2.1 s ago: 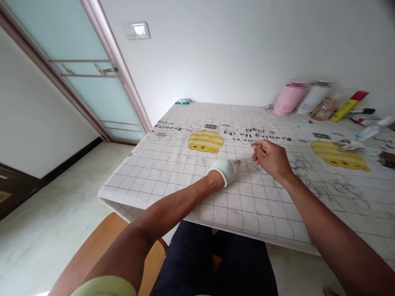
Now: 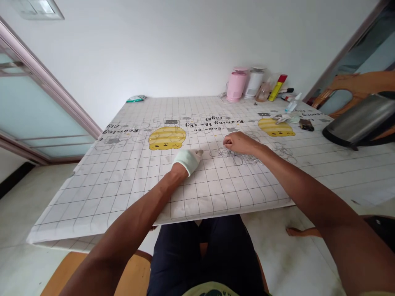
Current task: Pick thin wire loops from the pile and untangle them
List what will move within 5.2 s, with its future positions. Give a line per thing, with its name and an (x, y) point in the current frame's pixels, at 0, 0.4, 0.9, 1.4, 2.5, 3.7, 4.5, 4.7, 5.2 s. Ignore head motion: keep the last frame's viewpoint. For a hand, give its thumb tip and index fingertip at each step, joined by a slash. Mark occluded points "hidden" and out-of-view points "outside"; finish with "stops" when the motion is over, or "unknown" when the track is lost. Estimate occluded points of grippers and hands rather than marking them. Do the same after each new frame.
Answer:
thin wire loop: hidden hidden (220, 151) (218, 146) (207, 148) (202, 147) stops
left hand: (200, 152)/(197, 159) (201, 151)/(197, 159) (214, 160)/(213, 158) (211, 155)/(210, 159) (203, 144)/(207, 151) (198, 144)/(201, 148) (199, 147)/(203, 145) (199, 149)/(203, 146) (200, 153)/(204, 150)
right hand: (227, 146)/(226, 148) (225, 147)/(226, 149) (223, 149)/(223, 151) (226, 143)/(227, 144) (209, 144)/(208, 146) (201, 145)/(205, 148) (207, 143)/(212, 150) (206, 143)/(211, 151) (206, 143)/(208, 150)

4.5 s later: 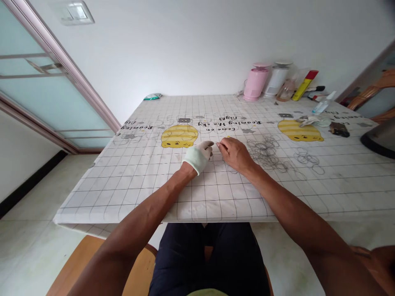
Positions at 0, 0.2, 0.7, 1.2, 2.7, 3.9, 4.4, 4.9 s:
left hand: (210, 147)/(215, 146) (210, 149)/(215, 146) (211, 154)/(216, 150) (210, 149)/(215, 146) (208, 150)/(211, 156) (217, 148)/(219, 149) (215, 151)/(217, 153) (216, 148)/(219, 149)
right hand: (219, 144)/(224, 152) (219, 144)/(222, 153) (219, 144)/(220, 151) (219, 146)/(216, 143) (215, 151)/(211, 155) (223, 138)/(221, 141) (219, 148)/(214, 146) (221, 145)/(217, 148)

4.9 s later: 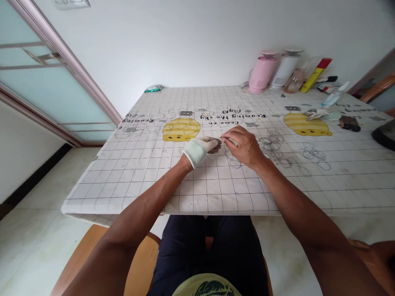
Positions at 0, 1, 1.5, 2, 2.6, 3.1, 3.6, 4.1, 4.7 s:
left hand: (219, 141)/(221, 143) (216, 136)/(216, 143) (213, 138)/(209, 142) (215, 137)/(211, 143) (212, 137)/(215, 138) (213, 139)/(217, 138) (214, 143)/(213, 143) (216, 139)/(215, 139) (215, 139)/(216, 140)
right hand: (224, 139)/(220, 142) (214, 140)/(216, 146) (219, 139)/(220, 142) (224, 135)/(223, 138) (217, 147)/(219, 151) (216, 149)/(220, 155) (215, 154)/(214, 158) (219, 148)/(220, 154) (219, 147)/(222, 154)

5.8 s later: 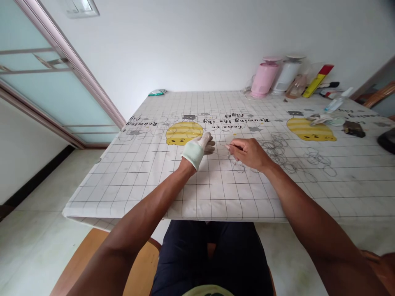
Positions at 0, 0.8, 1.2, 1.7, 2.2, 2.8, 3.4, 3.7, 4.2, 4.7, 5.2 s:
thin wire loop: (221, 143) (224, 149) (220, 146) (220, 145) (215, 152) (219, 142) (216, 144) (215, 145) (219, 143) (216, 139) (216, 138)
left hand: (213, 132)/(214, 140) (223, 156)/(223, 150) unknown
right hand: (227, 146)/(237, 156) (225, 145)/(224, 151) (225, 146)/(222, 151) (226, 148)/(223, 152) (217, 159)/(218, 166) (227, 146)/(224, 150) (221, 151)/(219, 157) (219, 153)/(221, 159) (224, 146)/(223, 152) (221, 147)/(219, 148) (224, 149)/(218, 143)

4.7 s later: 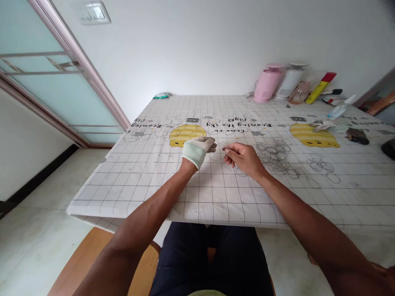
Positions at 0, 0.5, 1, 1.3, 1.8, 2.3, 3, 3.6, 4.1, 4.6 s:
thin wire loop: (219, 142) (220, 142) (223, 141) (229, 147) (228, 149) (224, 145) (220, 147) (222, 145) stops
left hand: (213, 139)/(215, 142) (215, 140)/(217, 143) (214, 133)/(215, 142) (227, 150)/(227, 153) (224, 155)/(224, 157) (220, 145)/(220, 149) (216, 145)/(218, 148) (216, 142)/(219, 144) (219, 146)/(221, 149) (216, 140)/(218, 145)
right hand: (225, 150)/(222, 151) (227, 152)/(221, 146) (231, 143)/(227, 148) (234, 142)/(229, 142) (234, 145)/(228, 145) (230, 146)/(227, 149) (226, 153)/(224, 156) (228, 149)/(228, 157) (227, 148)/(227, 156) (228, 146)/(226, 152)

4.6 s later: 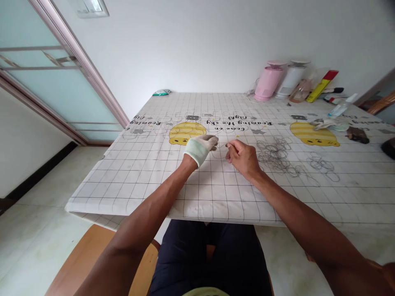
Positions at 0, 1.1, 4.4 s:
thin wire loop: (222, 142) (230, 142) (227, 150)
left hand: (216, 138)/(218, 143) (223, 148)/(222, 152) (219, 145)/(217, 155)
right hand: (228, 144)/(226, 150) (241, 132)/(236, 140) unknown

